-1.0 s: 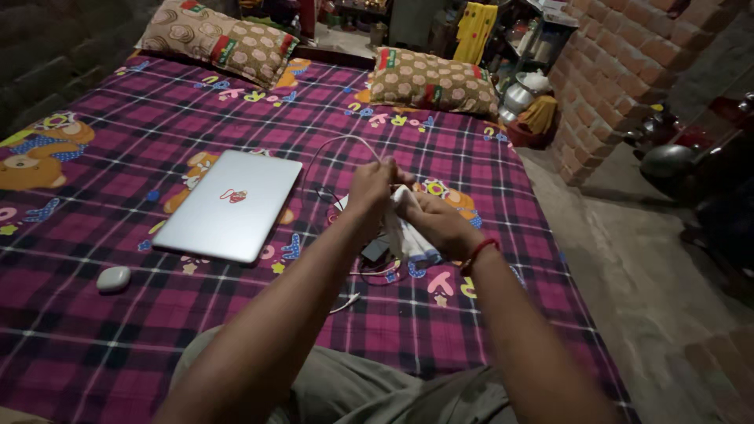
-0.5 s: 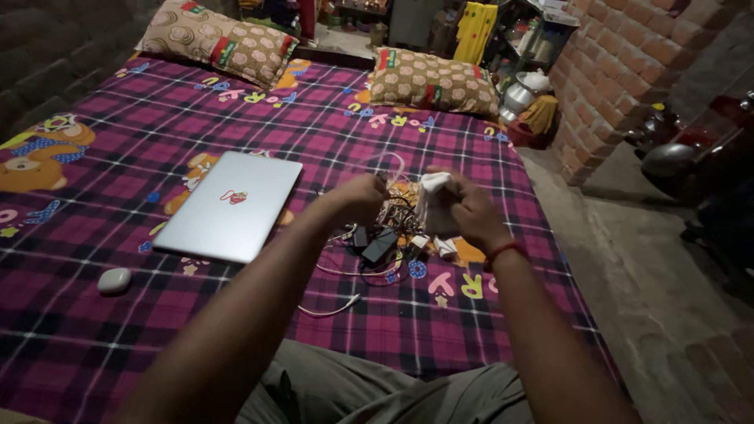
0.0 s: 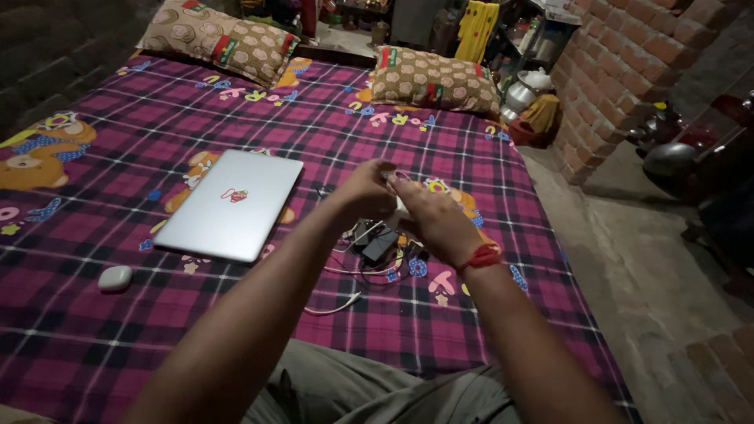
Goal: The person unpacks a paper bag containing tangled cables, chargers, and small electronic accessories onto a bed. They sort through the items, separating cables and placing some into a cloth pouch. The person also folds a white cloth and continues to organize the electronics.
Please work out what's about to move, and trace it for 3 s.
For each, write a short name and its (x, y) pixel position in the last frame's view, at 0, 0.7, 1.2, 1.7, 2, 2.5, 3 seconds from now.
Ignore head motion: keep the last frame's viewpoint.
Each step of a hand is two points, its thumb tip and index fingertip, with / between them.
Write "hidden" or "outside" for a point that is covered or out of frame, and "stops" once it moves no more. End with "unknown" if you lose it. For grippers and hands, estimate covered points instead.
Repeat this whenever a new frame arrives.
white cloth: (403, 212) (407, 211) (428, 203) (459, 198) (449, 198) (439, 198) (445, 192)
pinkish-white charging cable: (384, 183) (394, 191) (378, 196) (391, 165) (401, 175) (418, 184) (407, 177)
left hand: (392, 202)/(395, 170) (393, 201)/(397, 194) (351, 195)/(354, 197) (329, 155)/(331, 168) (340, 186)/(347, 180) (403, 185)/(411, 194) (376, 200)/(381, 195)
right hand: (394, 221)/(391, 179) (408, 211)/(404, 207) (430, 200)/(421, 200) (462, 188)/(452, 188) (449, 194)/(441, 190) (438, 185)/(430, 182) (444, 184)/(436, 183)

